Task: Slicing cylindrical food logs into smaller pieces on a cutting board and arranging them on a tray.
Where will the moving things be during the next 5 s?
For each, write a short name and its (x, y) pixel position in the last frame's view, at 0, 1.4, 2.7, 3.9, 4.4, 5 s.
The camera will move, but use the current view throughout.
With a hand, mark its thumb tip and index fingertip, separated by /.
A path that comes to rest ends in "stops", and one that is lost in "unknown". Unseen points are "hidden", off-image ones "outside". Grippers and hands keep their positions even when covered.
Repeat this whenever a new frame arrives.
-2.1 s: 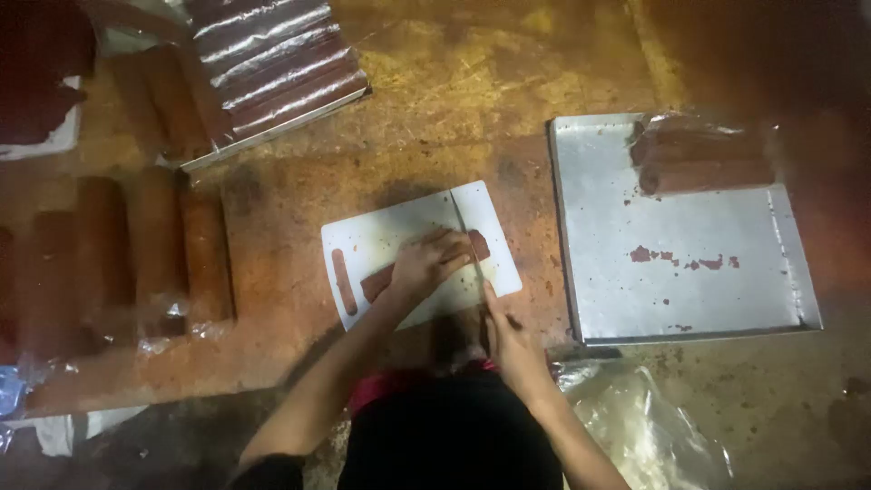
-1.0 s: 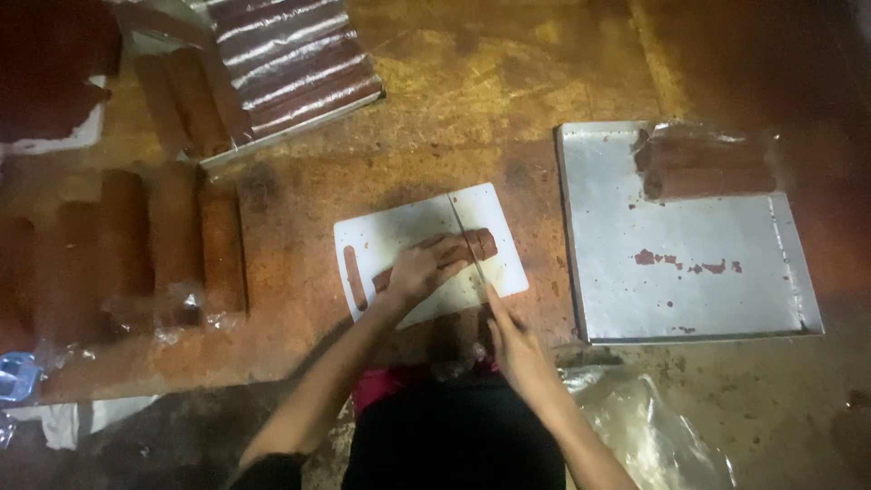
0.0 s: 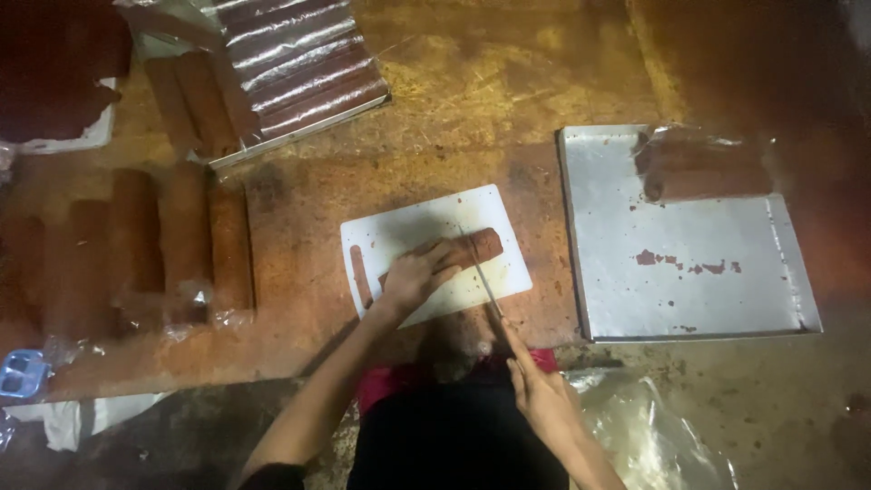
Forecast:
white-handled kitchen knife: (489, 293) (462, 285) (449, 297) (430, 303) (393, 247) (442, 336)
left hand: (458, 269)/(455, 250) (448, 271)/(449, 251) (437, 279)/(435, 259) (424, 286)/(423, 265) (429, 287)/(427, 260) (414, 299)/(416, 266)
right hand: (515, 372)/(509, 322) (497, 366)/(491, 320) (489, 377)/(481, 333) (477, 376)/(472, 330) (429, 302)/(423, 260) (485, 401)/(480, 350)

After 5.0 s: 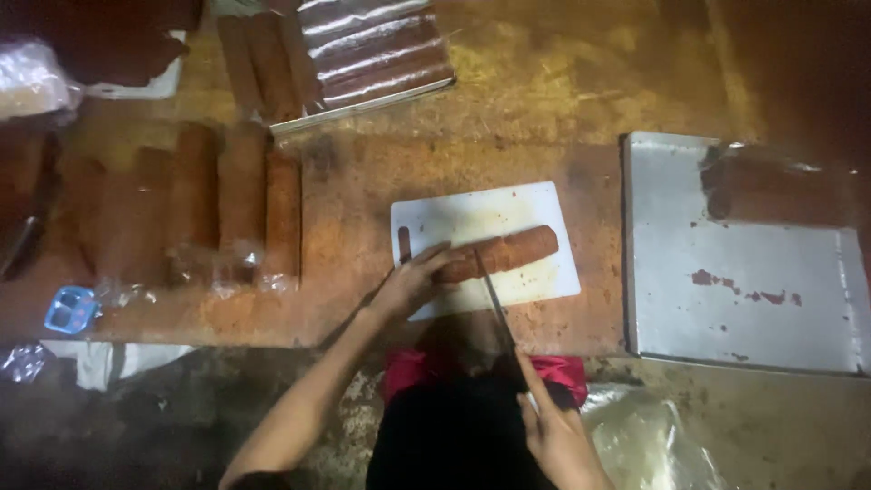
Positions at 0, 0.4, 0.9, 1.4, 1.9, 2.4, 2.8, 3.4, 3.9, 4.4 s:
white-handled kitchen knife: (504, 324) (470, 278) (462, 272) (485, 326) (448, 269) (473, 326) (576, 266) (620, 241) stops
brown cake roll: (490, 256) (489, 249) (489, 252) (487, 253) (485, 252) (491, 251) (489, 257) (512, 256) (692, 339) (713, 342)
left hand: (455, 284)/(461, 251) (456, 277)/(460, 260) (456, 274)/(456, 254) (444, 281)/(442, 262) (434, 282)/(449, 269) (432, 270)/(458, 254) (435, 280)/(442, 248) (482, 282)/(475, 254) (659, 347)/(674, 314) (696, 365)/(692, 313)
right hand: (519, 396)/(520, 344) (497, 366)/(495, 317) (479, 347)/(479, 305) (505, 389)/(500, 336) (473, 347)/(469, 298) (482, 385)/(476, 352) (568, 331)/(577, 314) (562, 280)/(566, 228) (736, 374)/(756, 317) (760, 347)/(765, 335)

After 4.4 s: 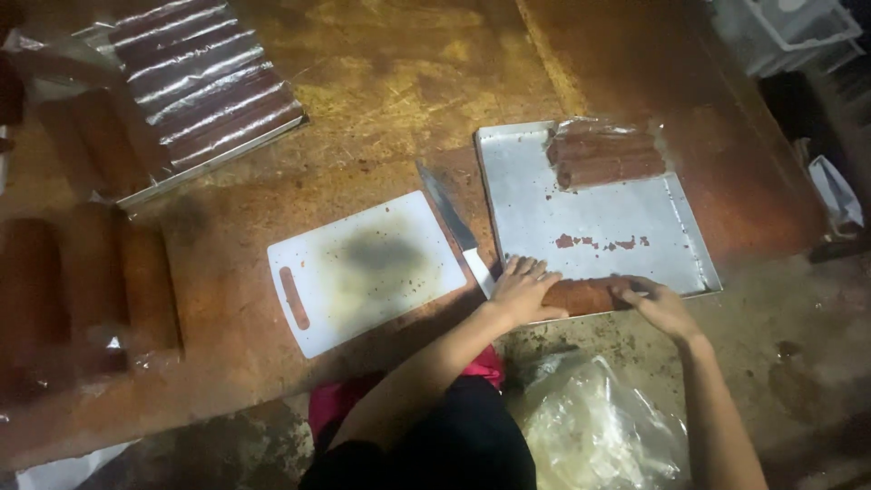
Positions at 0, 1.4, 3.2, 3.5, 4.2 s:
brown cake roll: (611, 169) (434, 255) (366, 278) stops
left hand: (572, 320)/(562, 276) (420, 283)/(410, 262) (394, 291)/(373, 253) (388, 293)/(371, 258) (413, 274)/(404, 247)
right hand: (614, 289)/(623, 277) (433, 271)/(449, 253) unknown

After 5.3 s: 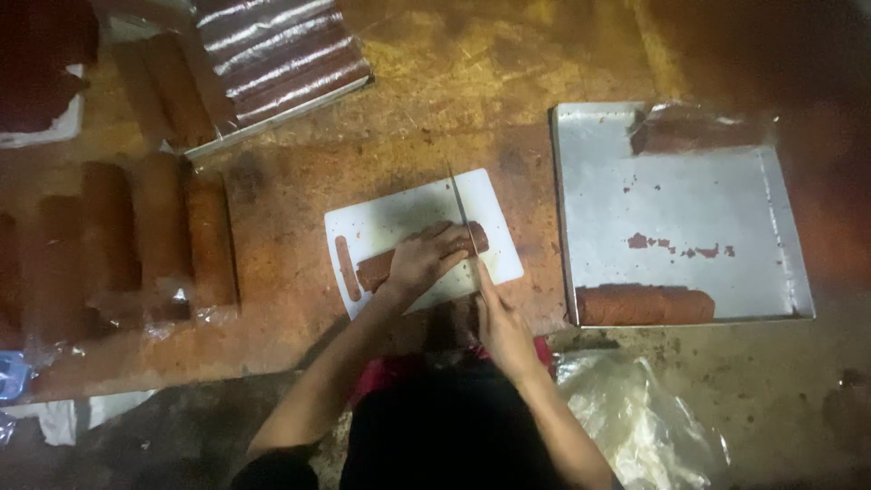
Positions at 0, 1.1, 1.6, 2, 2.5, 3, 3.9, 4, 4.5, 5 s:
white-handled kitchen knife: (467, 229) (473, 279) (476, 319) (472, 285) (436, 227) (473, 329) (423, 229) (425, 234) (475, 333) (437, 286)
left hand: (468, 252)/(467, 235) (455, 263)/(454, 239) (453, 256)/(450, 235) (439, 269)/(444, 244) (440, 264)/(438, 240) (444, 271)/(440, 238) (430, 270)/(428, 242) (430, 265)/(421, 243) (417, 278)/(416, 249) (418, 275)/(416, 256)
right hand: (480, 307)/(478, 266) (491, 366)/(493, 316) (484, 370)/(487, 325) (498, 383)/(498, 333) (447, 285)/(446, 246) (495, 412)/(493, 361) (435, 291)/(428, 246) (438, 306)/(436, 261) (497, 417)/(498, 357) (459, 371)/(456, 318)

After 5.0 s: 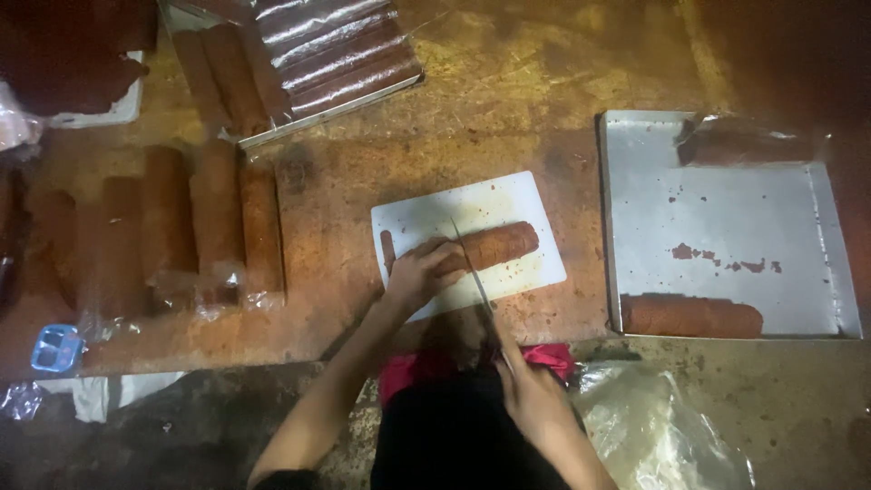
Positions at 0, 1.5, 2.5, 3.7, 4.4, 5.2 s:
white-handled kitchen knife: (479, 284) (444, 249) (456, 299) (446, 313) (442, 312) (554, 230)
left hand: (459, 272)/(459, 253) (455, 280)/(453, 249) (439, 284)/(436, 261) (424, 291)/(423, 271) (427, 284)/(419, 264) (440, 293)/(423, 248)
right hand: (500, 369)/(499, 317) (464, 322)/(462, 274) (492, 396)/(487, 339) (483, 403)/(478, 349) (463, 386)/(456, 353) (519, 278)/(528, 218)

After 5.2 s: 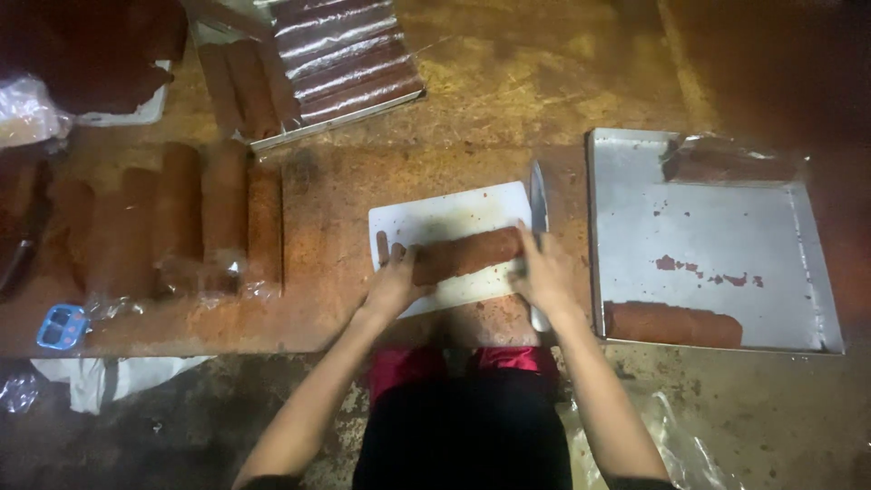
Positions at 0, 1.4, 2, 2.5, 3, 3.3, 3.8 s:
brown cake roll: (464, 255) (684, 282) (673, 291) stops
brown cake roll: (731, 165) (731, 165) (729, 166) (729, 185) (531, 275) (475, 310) (472, 286)
clear plastic wrapper: hidden hidden (725, 165) (725, 185) (525, 272) (473, 308) (507, 287)
left hand: (432, 292)/(418, 249) (670, 296)/(685, 258) (580, 266)/(579, 246) (533, 318)/(535, 297) (539, 287)/(525, 266) (442, 266)/(443, 267) (418, 264)/(441, 263)
right hand: (508, 282)/(517, 224) (757, 195)/(769, 202) (720, 160)/(717, 174) (696, 174)/(711, 190) (530, 331)/(555, 284) (475, 326)/(469, 322) (537, 277)/(515, 267)

